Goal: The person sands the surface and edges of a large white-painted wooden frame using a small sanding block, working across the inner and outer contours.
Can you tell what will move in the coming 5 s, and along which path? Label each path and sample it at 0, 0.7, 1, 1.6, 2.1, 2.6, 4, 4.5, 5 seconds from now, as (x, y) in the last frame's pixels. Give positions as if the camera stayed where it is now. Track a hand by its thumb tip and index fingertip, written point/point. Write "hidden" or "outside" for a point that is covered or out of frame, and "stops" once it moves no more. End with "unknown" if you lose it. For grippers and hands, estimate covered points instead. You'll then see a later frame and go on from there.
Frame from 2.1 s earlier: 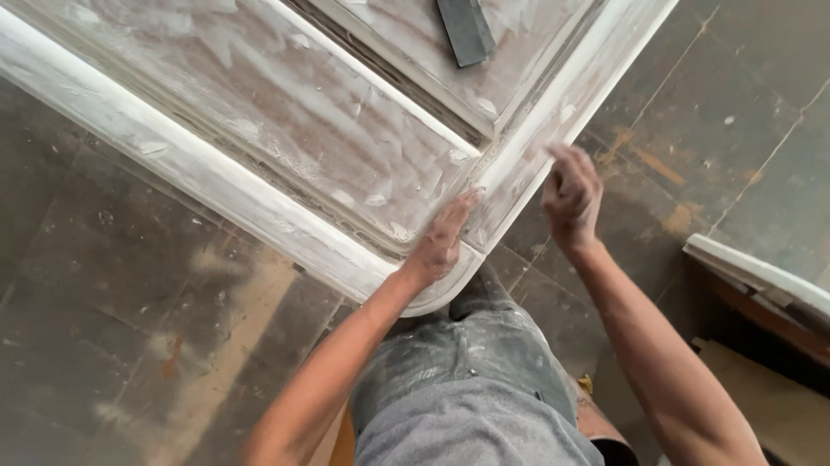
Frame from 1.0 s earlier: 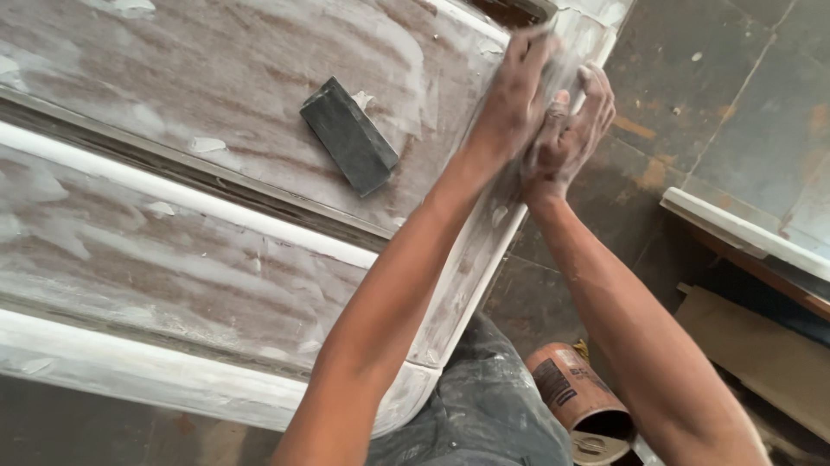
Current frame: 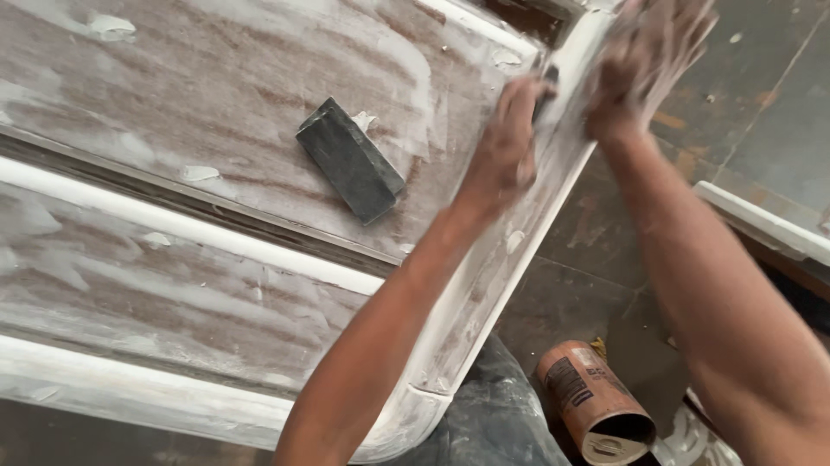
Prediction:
small gray piece of sandpaper: (546, 88) (557, 71) (550, 85) (580, 64) (458, 253) (419, 352) hidden hidden (387, 429)
left hand: (530, 112)/(555, 77) (530, 114)/(556, 53) (523, 133)/(545, 67) (554, 112)/(570, 49) (467, 284)/(477, 257) (426, 373)/(432, 353) (492, 238)/(483, 201) (469, 376)/(437, 319) (423, 448)/(395, 409)
right hand: (632, 7)/outside (637, 7)/outside (636, 3)/outside (631, 16)/outside (604, 76)/(652, 50) (574, 139)/(620, 112) unknown

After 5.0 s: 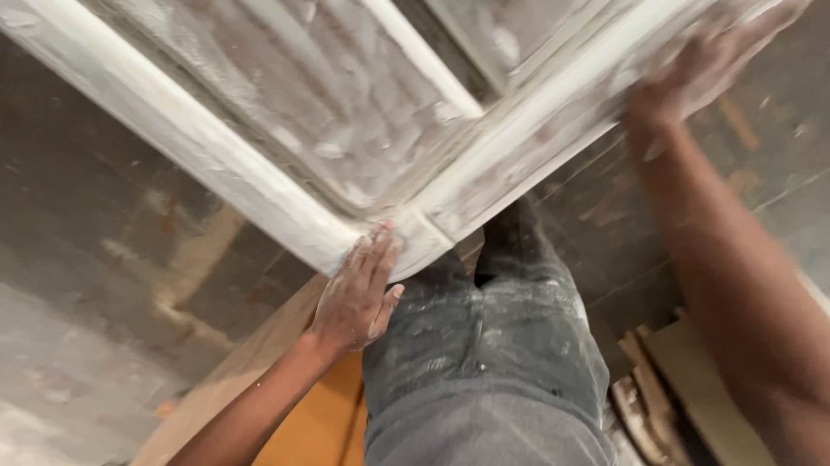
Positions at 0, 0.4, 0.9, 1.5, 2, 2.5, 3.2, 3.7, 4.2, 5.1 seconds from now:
small gray piece of sandpaper: (390, 242) (434, 207) (487, 164) (473, 188) (504, 179) outside (620, 45) (644, 21) outside outside
left hand: (416, 278)/(410, 224) (583, 131)/(572, 76) (595, 166)/(534, 108) (563, 155)/(511, 124) (607, 139)/(565, 89) outside (753, 6)/outside (697, 7)/outside outside outside
right hand: (738, 14)/(805, 1) outside outside outside outside outside outside outside outside outside

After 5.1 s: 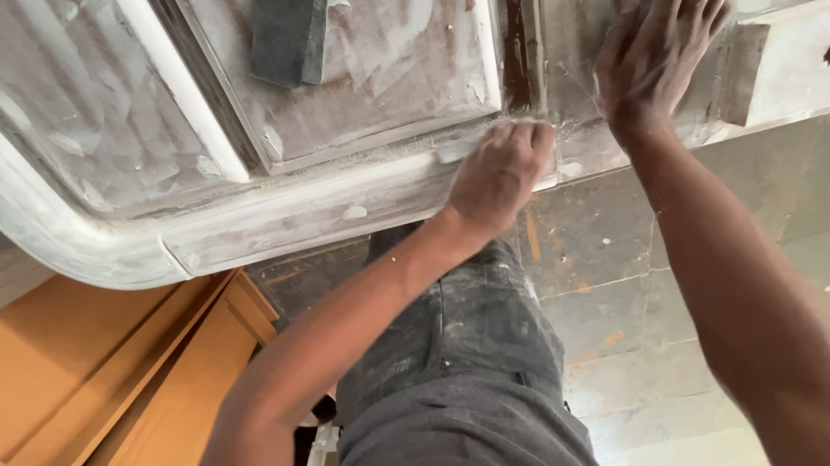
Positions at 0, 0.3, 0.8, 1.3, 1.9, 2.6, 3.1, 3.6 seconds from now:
small gray piece of sandpaper: (469, 148) (538, 175) (501, 179) (490, 153) (441, 160) (266, 222) (397, 169) (361, 206)
left hand: (536, 138)/(543, 126) (581, 183)/(578, 189) (543, 179)/(555, 171) (556, 163)/(547, 121) (490, 182)/(503, 147) (299, 244)/(307, 206) (412, 176)/(419, 163) (399, 212)/(380, 179)

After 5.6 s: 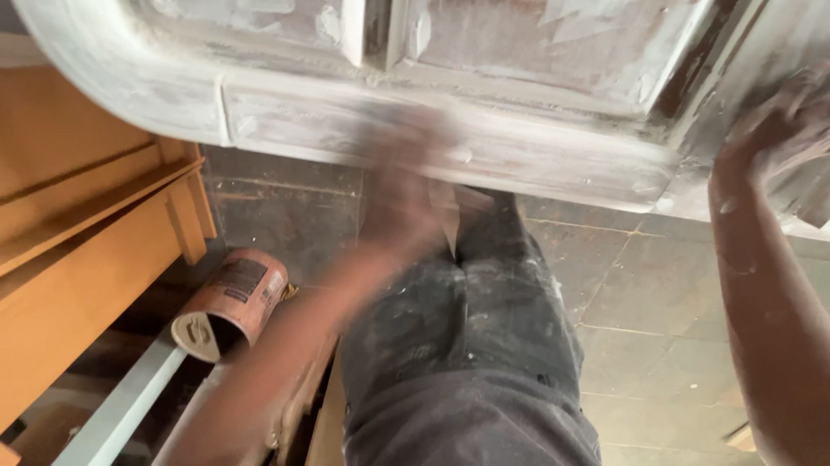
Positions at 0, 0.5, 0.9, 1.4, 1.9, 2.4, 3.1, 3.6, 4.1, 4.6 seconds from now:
small gray piece of sandpaper: (389, 132) (245, 102) (615, 170) (638, 176) (544, 157) (310, 128) (666, 159) (663, 159) (622, 167) (602, 161)
left hand: (453, 173)/(456, 122) (317, 149)/(297, 92) (588, 217)/(633, 182) (632, 259)/(649, 186) (550, 229)/(571, 168) (415, 171)/(363, 103) (667, 232)/(681, 166) (647, 215)/(676, 165) (634, 220)/(637, 159) (612, 213)/(633, 164)
right hand: (801, 66)/outside (790, 67)/outside (801, 77)/outside (786, 77)/outside (778, 64)/outside (801, 133)/outside (790, 121)/outside (801, 127)/outside (785, 120)/outside (791, 118)/outside

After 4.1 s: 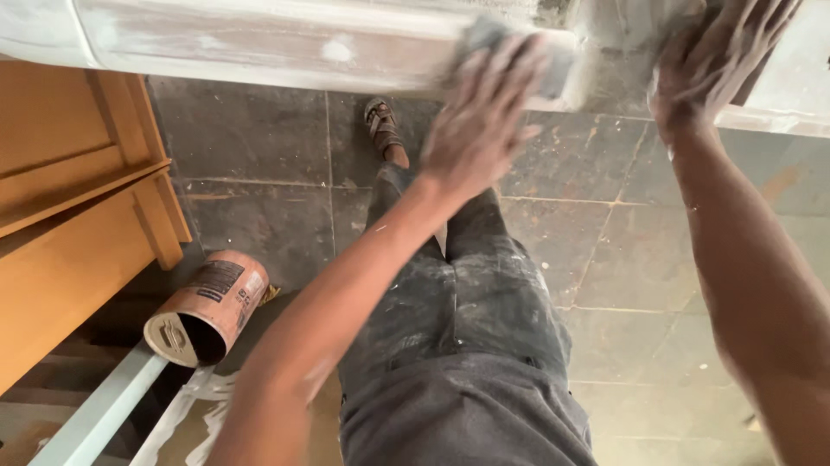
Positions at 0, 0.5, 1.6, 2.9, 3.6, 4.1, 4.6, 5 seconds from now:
small gray piece of sandpaper: (516, 58) (496, 56) (387, 49) (401, 60) (479, 60) (435, 56) (548, 79) (491, 59)
left hand: (540, 119)/(531, 47) (520, 117)/(527, 53) (429, 105)/(442, 46) (406, 122)/(447, 55) (438, 105)/(515, 53) (433, 106)/(488, 44) (504, 112)/(565, 68) (470, 107)/(516, 54)

